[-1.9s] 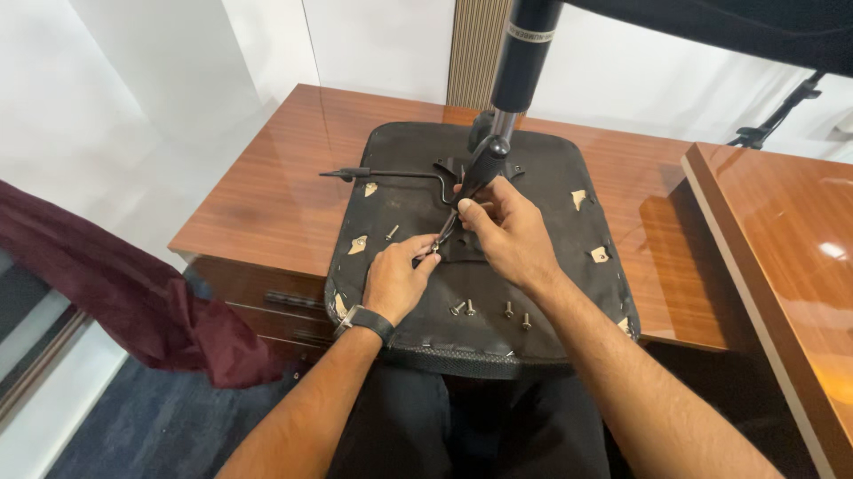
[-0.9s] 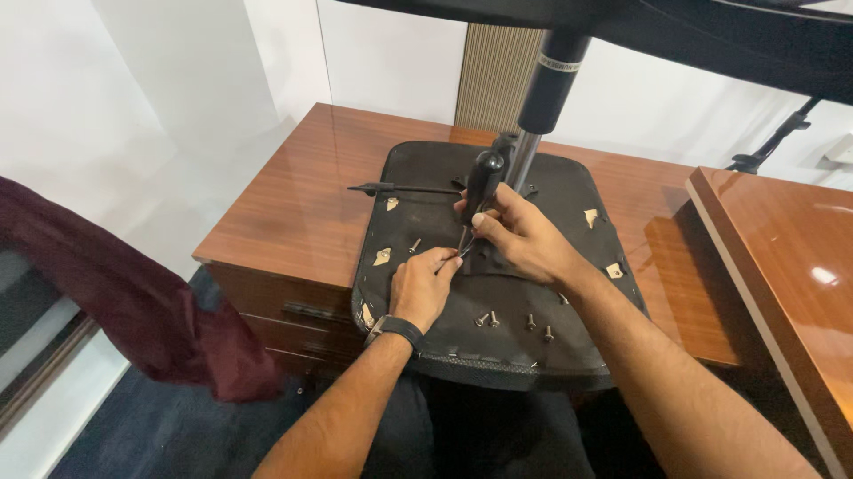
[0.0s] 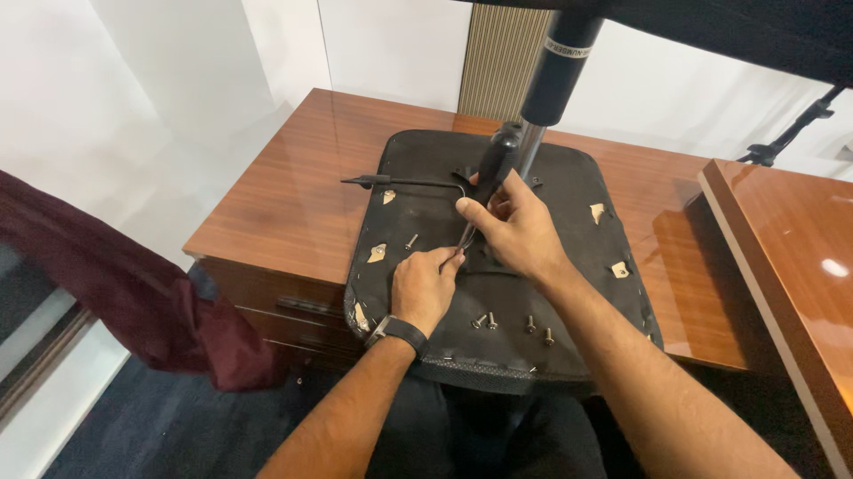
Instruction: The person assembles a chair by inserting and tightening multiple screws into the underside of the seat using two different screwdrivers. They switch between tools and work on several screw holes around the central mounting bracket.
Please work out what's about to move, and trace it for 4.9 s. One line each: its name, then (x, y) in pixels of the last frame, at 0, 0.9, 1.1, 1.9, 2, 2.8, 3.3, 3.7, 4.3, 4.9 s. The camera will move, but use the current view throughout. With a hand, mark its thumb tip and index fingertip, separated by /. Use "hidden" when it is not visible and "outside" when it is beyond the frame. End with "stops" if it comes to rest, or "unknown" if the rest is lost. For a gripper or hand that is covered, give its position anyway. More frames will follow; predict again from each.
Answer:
black-handled screwdriver: (485, 186) (461, 185) (471, 181) (475, 182) (472, 180) (462, 189) (471, 188) (513, 214) (544, 300) (556, 295)
left hand: (461, 252)/(459, 249) (463, 264)/(456, 252) (457, 262)/(453, 249) (459, 262)/(453, 252) (458, 260)/(452, 251) (458, 259)/(456, 248) (458, 257)/(454, 249) (466, 263)/(457, 242) (467, 264)/(458, 241) (476, 272)/(463, 247)
right hand: (466, 208)/(476, 188) (449, 211)/(473, 211) (455, 207)/(486, 203) (458, 204)/(467, 191) (456, 203)/(460, 197) (453, 218)/(471, 220) (455, 215)/(458, 210) (488, 237)/(498, 216) (569, 301)/(555, 281) (584, 312)/(586, 275)

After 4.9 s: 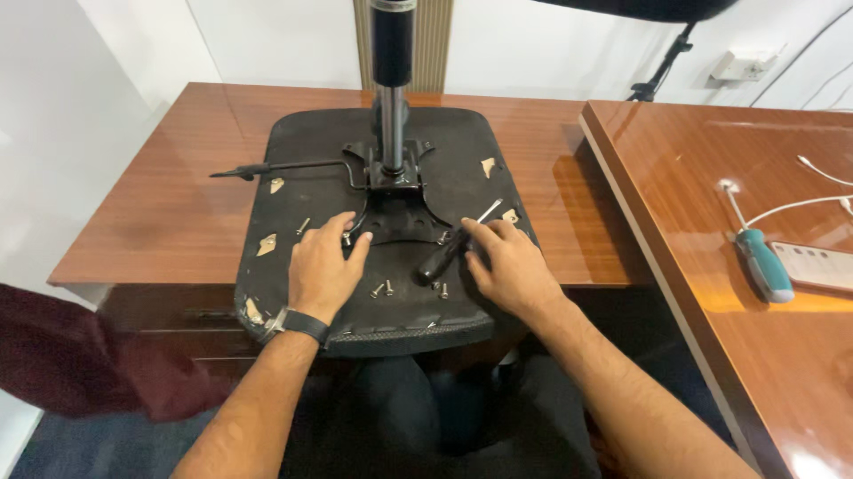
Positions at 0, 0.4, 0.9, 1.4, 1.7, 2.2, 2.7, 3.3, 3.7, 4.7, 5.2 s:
teal-handled screwdriver: (758, 255) (758, 255) (742, 237) (641, 190) (422, 232) (324, 164) (291, 158) (288, 144) (285, 142) (275, 158) (294, 162)
left hand: (365, 238)/(351, 216) (367, 239)/(350, 216) (366, 236)/(349, 213) (356, 238)/(351, 218) (354, 242)/(351, 224) (352, 239)/(344, 219) (350, 234)/(348, 228) (350, 226)/(347, 217) stops
right hand: (471, 257)/(468, 221) (672, 246)/(694, 240) (723, 248)/(748, 247) (654, 203)/(654, 191) (482, 233)/(472, 211) (382, 171)/(399, 143) (348, 164)/(361, 139) (312, 171)/(331, 167) (316, 181)/(342, 177) (315, 195)/(324, 185) (320, 204)/(318, 180)

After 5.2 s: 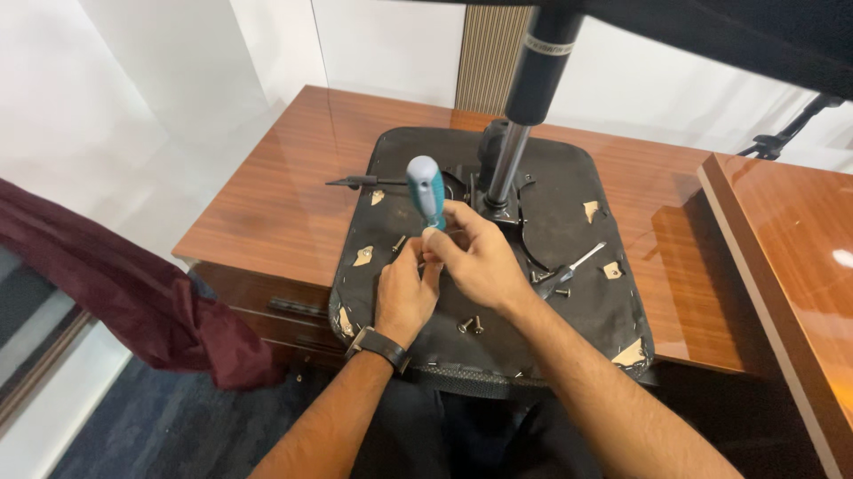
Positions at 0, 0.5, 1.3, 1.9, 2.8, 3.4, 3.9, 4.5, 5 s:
teal-handled screwdriver: (431, 206) (438, 200) (431, 202) (431, 200) (452, 200) (438, 198) (431, 205) (425, 215) (429, 189)
right hand: (427, 237)/(426, 212) (432, 241)/(427, 231) (438, 239)/(430, 237) (435, 237)/(430, 234) (443, 240)/(443, 237) (438, 241)/(440, 238) (439, 243)/(434, 239) (438, 251)/(428, 241) (443, 234)/(433, 234)

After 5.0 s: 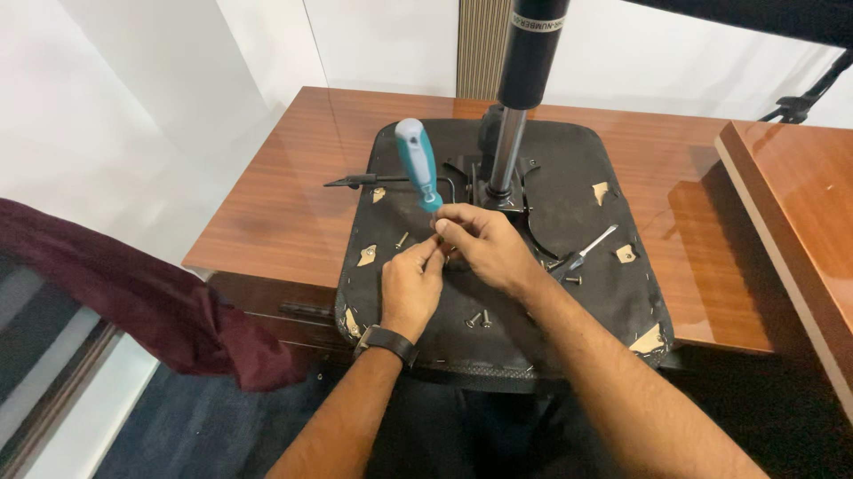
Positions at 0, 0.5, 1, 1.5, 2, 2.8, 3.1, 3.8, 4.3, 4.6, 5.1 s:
teal-handled screwdriver: (424, 180) (443, 182) (414, 190) (419, 183) (434, 203) (434, 189) (440, 197) (435, 190) (432, 192) (442, 200) (437, 198)
left hand: (440, 249)/(442, 232) (442, 249)/(444, 233) (431, 248)/(436, 241) (431, 249)/(434, 229) (431, 255)/(436, 245) (438, 252)/(440, 243) (438, 253)/(437, 246) stops
right hand: (441, 225)/(432, 226) (441, 226)/(435, 228) (431, 224)/(425, 230) (435, 230)/(429, 227) (426, 236)/(415, 230) (438, 224)/(429, 226) (431, 235)/(433, 231) stops

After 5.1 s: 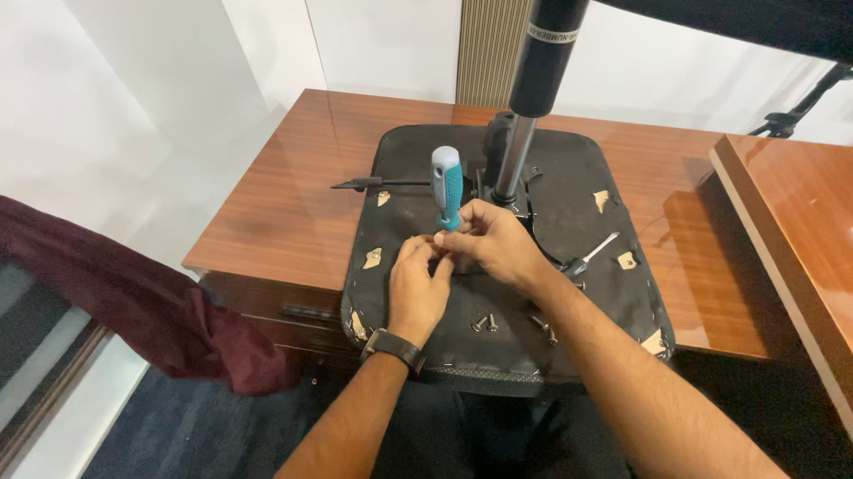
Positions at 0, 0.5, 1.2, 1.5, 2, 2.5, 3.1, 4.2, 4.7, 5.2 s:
black-handled screwdriver: (574, 269) (574, 269) (574, 269) (574, 269) (574, 269) (574, 269) (574, 269) (574, 269) (560, 274) (549, 287)
teal-handled screwdriver: (448, 201) (465, 195) (441, 206) (453, 196) (434, 190) (425, 190) (504, 165) (564, 227) (557, 222) (557, 222)
right hand: (442, 237)/(447, 233) (445, 232)/(454, 230) (438, 243)/(437, 241) (444, 237)/(446, 241) (444, 209)/(434, 189) (427, 218)/(433, 198) (497, 194)/(516, 167) (597, 271)/(562, 245) (590, 280)/(560, 257) (570, 292)/(548, 270)

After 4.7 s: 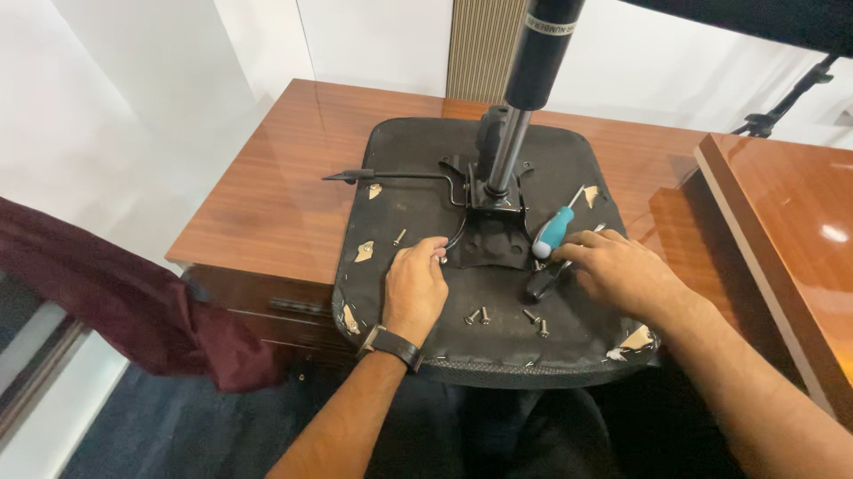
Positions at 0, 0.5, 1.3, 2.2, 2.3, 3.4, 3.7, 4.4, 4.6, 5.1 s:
black-handled screwdriver: (557, 270) (551, 283) (411, 169) (390, 176) (389, 182) (404, 174) (397, 176) (441, 183) (485, 158) (561, 207)
left hand: (436, 257)/(442, 241) (435, 257)/(443, 240) (431, 262)/(443, 236) (443, 257)/(445, 244) (447, 249)/(446, 243) (445, 250)/(444, 242) (443, 249)/(442, 242) (445, 252)/(449, 242) (466, 258)/(462, 245) (470, 268)/(462, 255)
right hand: (584, 276)/(554, 253) (564, 288)/(543, 266) (465, 198)/(454, 181) (445, 205)/(462, 188) (445, 211)/(462, 182) (427, 190)/(443, 123) (428, 191)/(432, 128) (448, 196)/(460, 186) (519, 173)/(519, 171) (559, 210)/(595, 228)

